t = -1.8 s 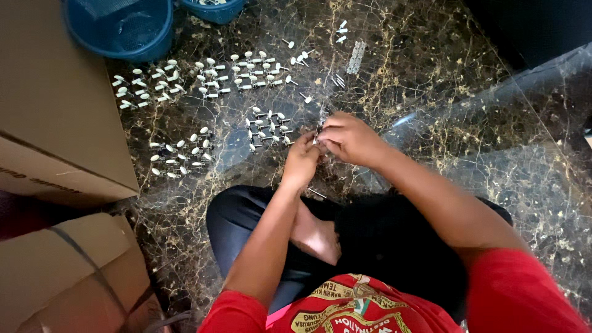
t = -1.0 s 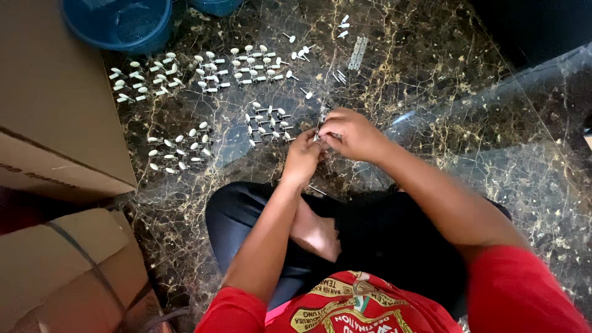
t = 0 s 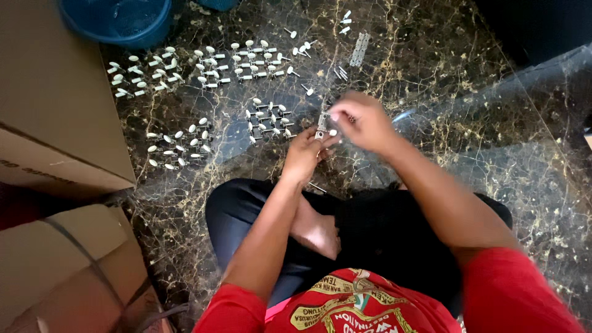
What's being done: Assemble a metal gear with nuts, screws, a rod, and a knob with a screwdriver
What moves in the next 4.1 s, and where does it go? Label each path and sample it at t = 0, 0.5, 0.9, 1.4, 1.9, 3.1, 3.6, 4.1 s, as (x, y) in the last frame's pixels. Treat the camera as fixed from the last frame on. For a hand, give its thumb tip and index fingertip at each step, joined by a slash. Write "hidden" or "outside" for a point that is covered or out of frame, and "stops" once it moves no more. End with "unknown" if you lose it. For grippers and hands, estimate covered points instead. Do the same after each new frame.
metal tuner plate with white knobs: (321, 130) (321, 129) (323, 130) (322, 130) (319, 124) (311, 121) stops
black-handled screwdriver: (323, 191) (323, 191) (323, 191) (323, 191) (324, 188) (359, 136) (351, 144) (339, 150)
right hand: (335, 118)/(331, 118) (330, 132)/(332, 131) (327, 132)/(328, 131) (327, 133)/(329, 132) (328, 172)/(333, 171) (360, 154)/(353, 134) (351, 153)/(348, 140) (340, 155)/(339, 149)

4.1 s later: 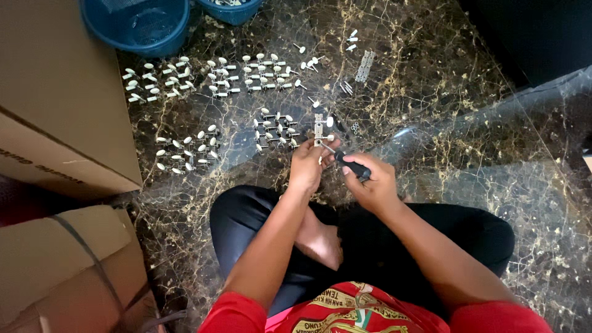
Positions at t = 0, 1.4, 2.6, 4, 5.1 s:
metal tuner plate with white knobs: (318, 133) (326, 134) (321, 136) (328, 143) (323, 140)
black-handled screwdriver: (346, 160) (351, 146) (335, 144) (342, 156) (341, 156)
left hand: (324, 146)/(325, 138) (325, 152)/(320, 141) (318, 156)/(316, 145) (324, 160)/(321, 150) (321, 158)/(316, 145)
right hand: (346, 166)/(345, 160) (344, 143)/(348, 142) (332, 150)/(344, 142) (347, 156)/(358, 149) (353, 155)/(356, 149)

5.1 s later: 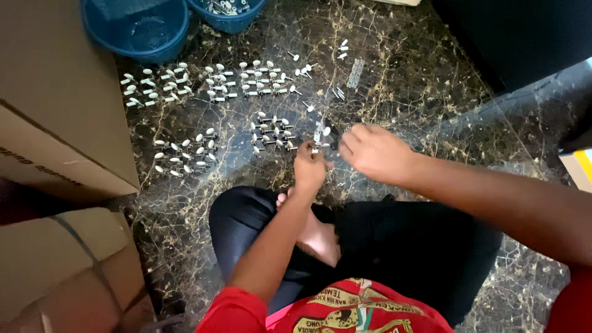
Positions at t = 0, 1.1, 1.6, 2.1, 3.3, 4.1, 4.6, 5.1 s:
metal tuner plate with white knobs: (317, 140) (312, 136) (309, 137) (306, 137) (302, 125) (272, 126) (286, 119) (308, 125)
black-handled screwdriver: (337, 148) (333, 146) (332, 142) (333, 139) (324, 182) (319, 194) stops
white knob with metal shaft: (298, 72) (298, 72) (298, 72) (298, 72) (298, 72) (298, 72) (298, 75) (322, 85)
left hand: (316, 157)/(310, 145) (313, 152)/(309, 139) (312, 153)/(305, 144) (311, 154)/(305, 144) (303, 139)/(308, 124) (274, 135)/(272, 124) (282, 126)/(292, 117) (312, 143)/(315, 123)
right hand: (347, 151)/(350, 146) (348, 144)/(349, 143) (337, 147)/(340, 141) (336, 143)/(341, 138) (329, 184)/(331, 180) (319, 100)/(318, 103) (298, 74)/(304, 82) (321, 87)/(320, 84)

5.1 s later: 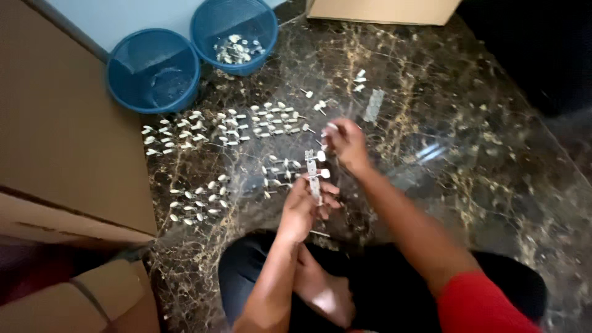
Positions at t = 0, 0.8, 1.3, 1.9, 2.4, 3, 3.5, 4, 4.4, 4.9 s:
metal tuner plate with white knobs: (313, 177) (347, 240) (338, 241) (341, 241) (340, 242) (345, 248) (335, 245) (337, 237) (343, 219) (335, 196)
white knob with metal shaft: (330, 128) (364, 212) (390, 279) (371, 265) (359, 265) (363, 265) (348, 247) (351, 241) (358, 227) (350, 208)
left hand: (317, 197)/(321, 174) (351, 215)/(341, 202) (327, 202)/(333, 210) (337, 207)/(343, 217) (335, 206)/(342, 215) (344, 212)/(351, 221) (327, 211)/(334, 212) (326, 202)/(336, 206) (337, 189)/(343, 190) (332, 195)/(342, 186)
right hand: (329, 131)/(329, 126) (353, 257)/(352, 266) (388, 279)/(378, 267) (373, 269)/(371, 259) (362, 267)/(361, 260) (361, 265)/(363, 260) (383, 259)/(380, 246) (352, 266)/(347, 259) (349, 237)/(346, 242) (345, 222)/(342, 224)

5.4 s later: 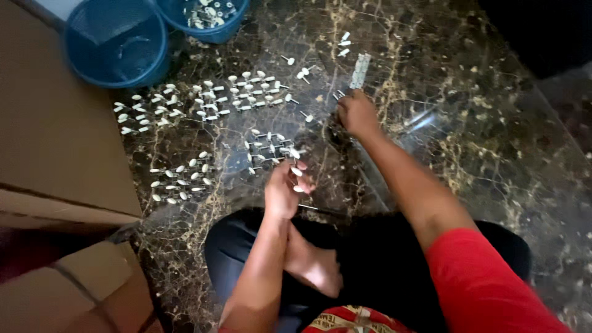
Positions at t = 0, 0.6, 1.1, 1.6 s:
metal tuner plate with white knobs: (292, 168) (296, 161) (307, 161) (332, 189)
white knob with metal shaft: (298, 189) (304, 179) (324, 173) (346, 200)
short metal rod: hidden hidden (341, 142) (361, 188)
left hand: (289, 165)/(305, 165) (292, 164)/(306, 155) (313, 168)/(313, 156) (335, 194)/(328, 182)
right hand: (339, 105)/(342, 102) (333, 101)/(336, 102) (347, 134)/(341, 137) (366, 189)/(365, 182)

